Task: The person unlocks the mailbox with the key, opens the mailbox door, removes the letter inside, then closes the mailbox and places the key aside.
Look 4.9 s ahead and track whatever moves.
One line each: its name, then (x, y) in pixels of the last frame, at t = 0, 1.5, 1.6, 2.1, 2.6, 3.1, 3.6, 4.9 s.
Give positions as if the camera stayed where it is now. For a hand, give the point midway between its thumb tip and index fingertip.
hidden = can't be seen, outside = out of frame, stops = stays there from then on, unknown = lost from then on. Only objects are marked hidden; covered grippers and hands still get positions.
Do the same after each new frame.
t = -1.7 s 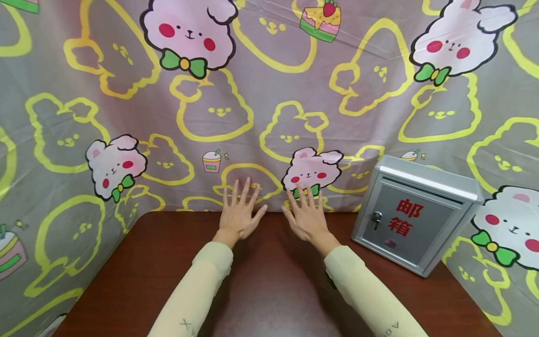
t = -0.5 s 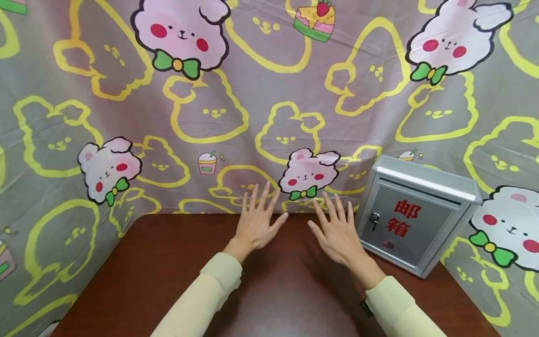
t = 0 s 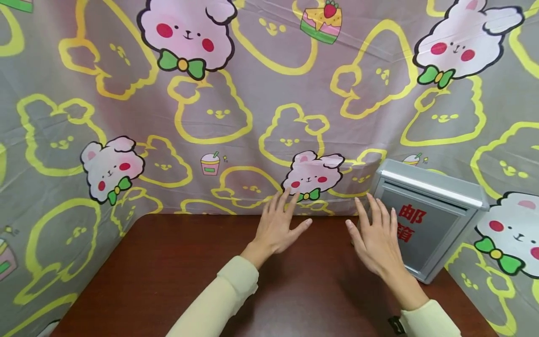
left hand: (305, 207) (366, 203) (366, 202) (372, 206) (375, 204) (375, 205) (373, 206) (364, 203)
right hand: (352, 212) (452, 224) (456, 226) (462, 230) (459, 232) (460, 238) (457, 240) (447, 233)

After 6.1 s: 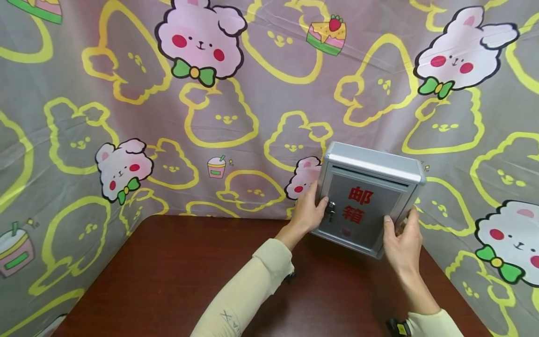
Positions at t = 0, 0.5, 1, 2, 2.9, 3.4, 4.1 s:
silver metal mailbox: (365, 199) (340, 192) (318, 191) (285, 192) (281, 198) (280, 201) (280, 203)
bunch of small black keys: (331, 210) (307, 206) (289, 206) (261, 209) (259, 216) (258, 218) (259, 220)
left hand: (323, 188) (300, 183) (279, 184) (249, 189) (247, 196) (246, 199) (248, 204)
right hand: (394, 213) (366, 202) (345, 195) (313, 192) (310, 196) (307, 201) (309, 202)

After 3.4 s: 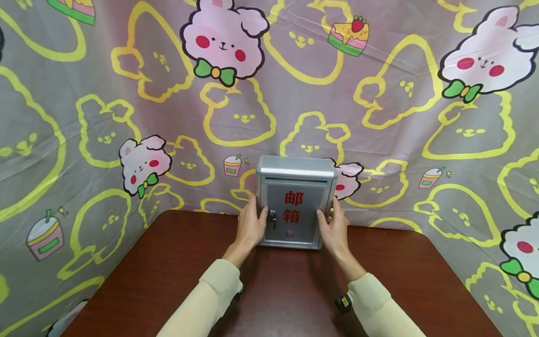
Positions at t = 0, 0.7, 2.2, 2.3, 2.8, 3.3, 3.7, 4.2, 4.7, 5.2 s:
left hand: (261, 199) (263, 203) (259, 204) (258, 203) (252, 187) (261, 159) (270, 157) (273, 154) (272, 156) (270, 159)
right hand: (322, 203) (324, 204) (333, 204) (333, 205) (307, 218) (281, 223) (275, 225) (271, 224) stops

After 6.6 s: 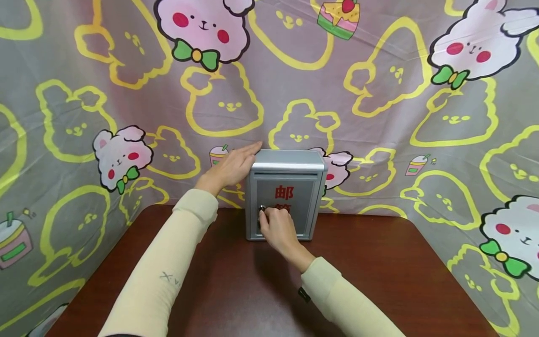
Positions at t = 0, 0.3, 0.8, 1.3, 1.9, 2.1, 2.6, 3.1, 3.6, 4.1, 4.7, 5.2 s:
bunch of small black keys: (264, 211) (263, 210) (263, 210) (263, 210) (263, 211) (263, 212) (264, 214) (265, 218) (267, 223) (270, 232) (275, 241) (277, 244)
right hand: (262, 220) (262, 219) (262, 220) (262, 220) (262, 221) (262, 222) (263, 226) (266, 230) (268, 233) (271, 237) (276, 242) (277, 243)

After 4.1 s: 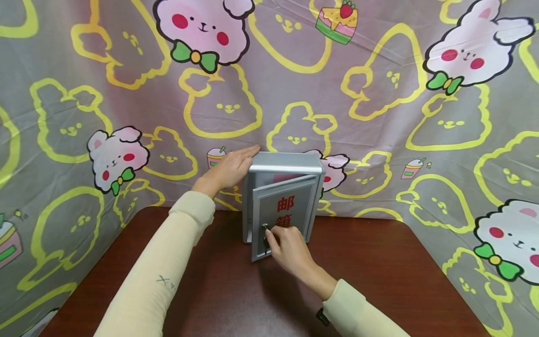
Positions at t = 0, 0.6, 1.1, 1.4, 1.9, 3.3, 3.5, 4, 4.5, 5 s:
bunch of small black keys: (267, 233) (272, 243) (273, 245) (275, 247) (281, 251) (295, 259) (298, 260) (305, 262) (312, 264) (319, 264)
right hand: (268, 239) (273, 243) (274, 244) (276, 246) (279, 249) (295, 256) (298, 256) (303, 256) (310, 258) (318, 259)

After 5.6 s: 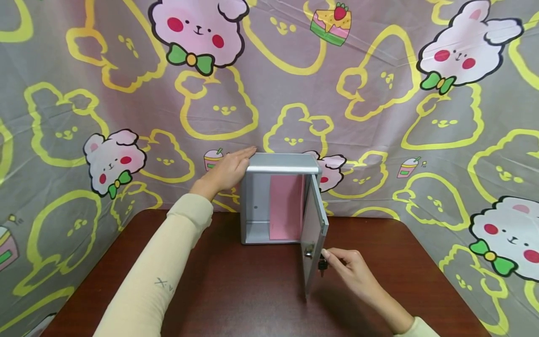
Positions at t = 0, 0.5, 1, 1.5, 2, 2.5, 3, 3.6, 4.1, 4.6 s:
right hand: (322, 257) (329, 257) (330, 255) (345, 240) (333, 242) (324, 246) (330, 249) stops

